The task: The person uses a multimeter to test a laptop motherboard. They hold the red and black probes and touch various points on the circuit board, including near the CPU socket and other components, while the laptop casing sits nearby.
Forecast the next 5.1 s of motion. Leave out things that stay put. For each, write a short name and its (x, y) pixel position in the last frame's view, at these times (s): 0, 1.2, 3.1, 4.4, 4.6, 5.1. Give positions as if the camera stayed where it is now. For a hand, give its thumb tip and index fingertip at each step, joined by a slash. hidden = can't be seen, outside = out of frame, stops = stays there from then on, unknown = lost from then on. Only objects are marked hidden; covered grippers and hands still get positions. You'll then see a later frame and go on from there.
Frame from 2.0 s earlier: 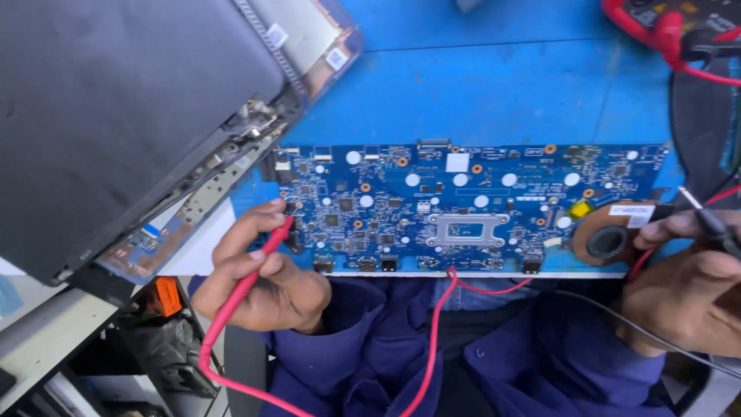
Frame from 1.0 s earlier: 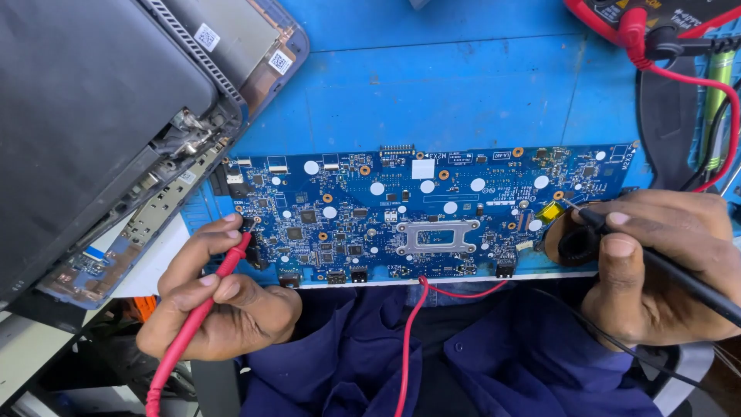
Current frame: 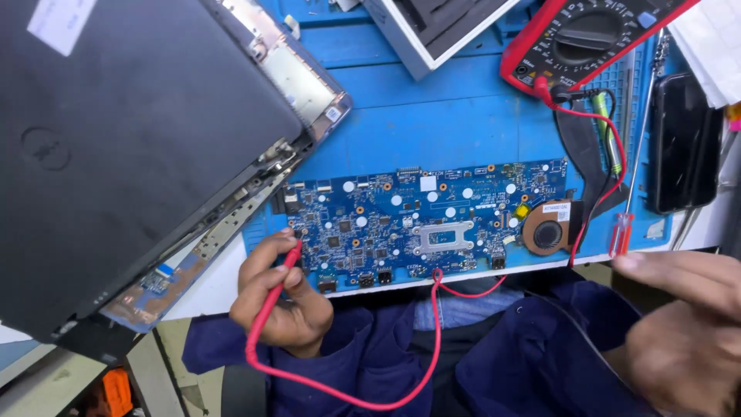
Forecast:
red multimeter probe: (276, 292) (282, 287) (278, 280) (293, 257) stops
black multimeter probe: hidden (739, 31) hidden (594, 231) stops
red digital multimeter: (591, 29) (615, 12) (550, 61) stops
left hand: (296, 275)/(277, 275) (293, 279)/(284, 275) (291, 262)/(264, 271) (289, 260)/(272, 262) stops
right hand: (716, 326)/(691, 275) (628, 34)/outside (636, 216)/(594, 222) (572, 211)/(569, 216) (565, 210)/(569, 213) (561, 213)/(560, 215)

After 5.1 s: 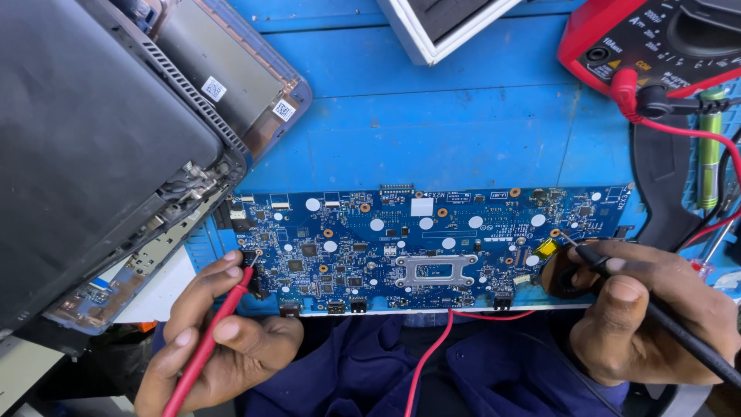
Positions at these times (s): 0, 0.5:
black multimeter probe: (655, 306) (719, 279)
right hand: (616, 275)/(613, 261) (699, 278)/(710, 258)

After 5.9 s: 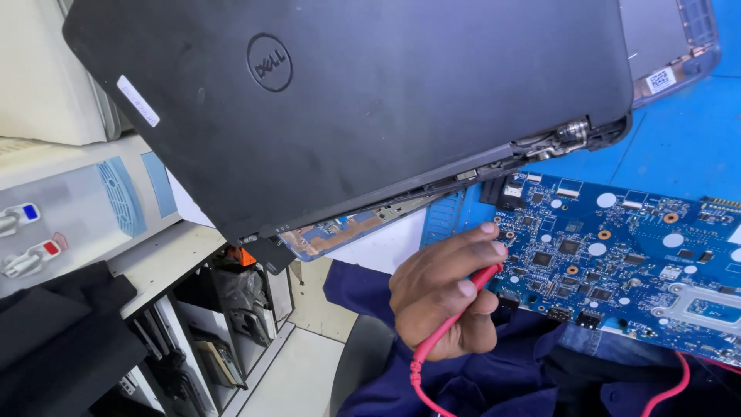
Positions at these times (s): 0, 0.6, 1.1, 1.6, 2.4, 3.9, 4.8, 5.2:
red multimeter probe: (461, 307) (454, 299) (452, 287) (451, 256) (455, 274) (455, 274) (455, 269) (455, 267)
black multimeter probe: hidden hidden outside outside outside outside stops
left hand: (487, 303)/(467, 282) (480, 296)/(455, 286) (474, 296)/(452, 282) (449, 281)/(452, 251) (440, 267)/(469, 257) (437, 267)/(470, 259) (430, 264)/(470, 256) (431, 262)/(471, 254)

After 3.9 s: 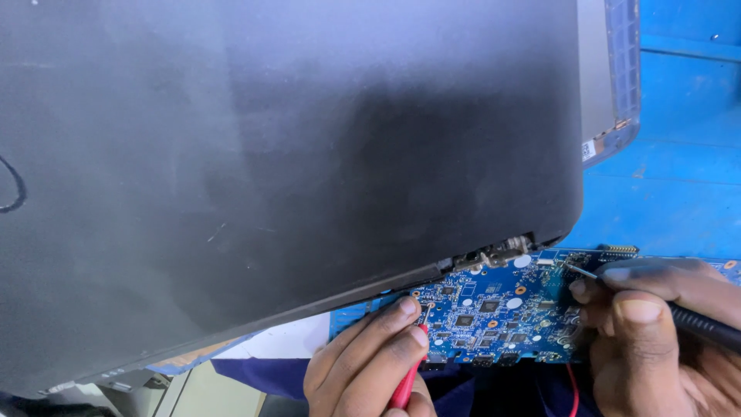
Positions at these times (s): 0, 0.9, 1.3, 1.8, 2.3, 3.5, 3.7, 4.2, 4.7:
red multimeter probe: (409, 373) (409, 373) (410, 373) (392, 356) (392, 355) (403, 378) stops
black multimeter probe: (677, 315) (674, 315) (674, 315) outside outside (684, 323) (675, 318) (668, 317) (676, 362)
left hand: (388, 380)/(417, 336) (382, 387)/(419, 337) (383, 387)/(421, 336) (415, 367)/(404, 318) (406, 342)/(400, 307) (394, 383)/(414, 341) (396, 391)/(414, 351) (396, 385)/(412, 341) (390, 381)/(410, 337)
right hand: (641, 280)/(624, 276) (632, 282)/(619, 277) (630, 280)/(615, 273) (632, 295)/(616, 282) (628, 293)/(622, 275) (631, 281)/(626, 282) (616, 274)/(613, 272) (615, 273)/(611, 272) (646, 333)/(648, 308)

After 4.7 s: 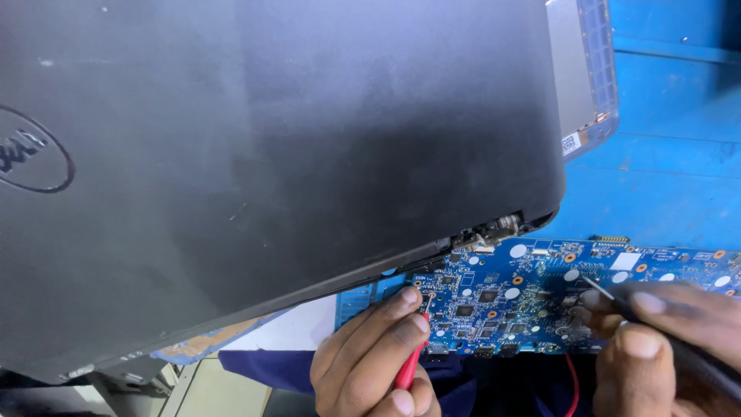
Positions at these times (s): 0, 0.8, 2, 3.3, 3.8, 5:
red multimeter probe: (410, 363) (412, 362) (410, 362) (413, 356) (406, 358) outside
black multimeter probe: (675, 346) (640, 346) (617, 353) (601, 340) (588, 335) (677, 377)
left hand: (398, 365)/(417, 326) (393, 369)/(421, 324) (388, 372)/(420, 325) (410, 356)/(414, 316) (400, 330)/(404, 319) outside
right hand: (645, 319)/(646, 296) (586, 287)/(595, 284) (574, 302)/(607, 301) (564, 300)/(584, 291) (558, 300)/(570, 287) (603, 329)/(637, 346)

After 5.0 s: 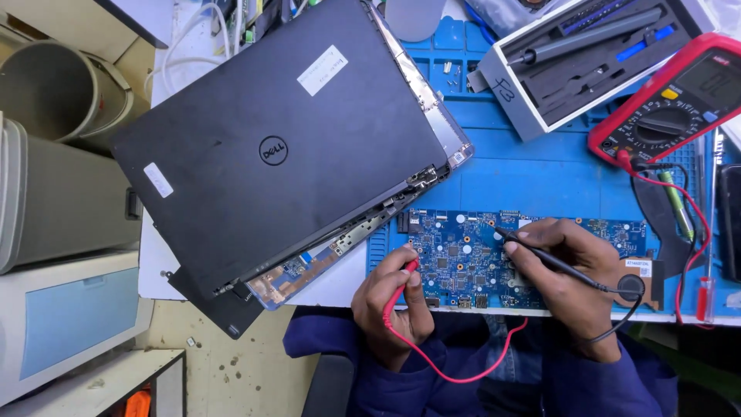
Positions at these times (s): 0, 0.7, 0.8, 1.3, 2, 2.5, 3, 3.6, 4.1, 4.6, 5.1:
red multimeter probe: (398, 291) (406, 274) (408, 271) (406, 246) (403, 236) (402, 250) (403, 252) stops
black multimeter probe: (553, 261) (560, 256) (558, 255) (545, 243) (544, 245) (536, 253) (551, 237) (526, 262) stops
left hand: (415, 277)/(404, 275) (422, 266)/(409, 265) (420, 265)/(406, 267) (419, 238)/(414, 237) (414, 234)/(406, 230) (412, 242)/(408, 240) (416, 246)/(415, 239) stops
right hand: (509, 245)/(527, 248) (522, 238)/(528, 237) (523, 240)/(531, 238) (508, 231)/(516, 225) (508, 240)/(515, 227) (500, 237)/(512, 233) (507, 222)/(515, 214) (495, 240)/(507, 240) (493, 240)/(503, 238) stops

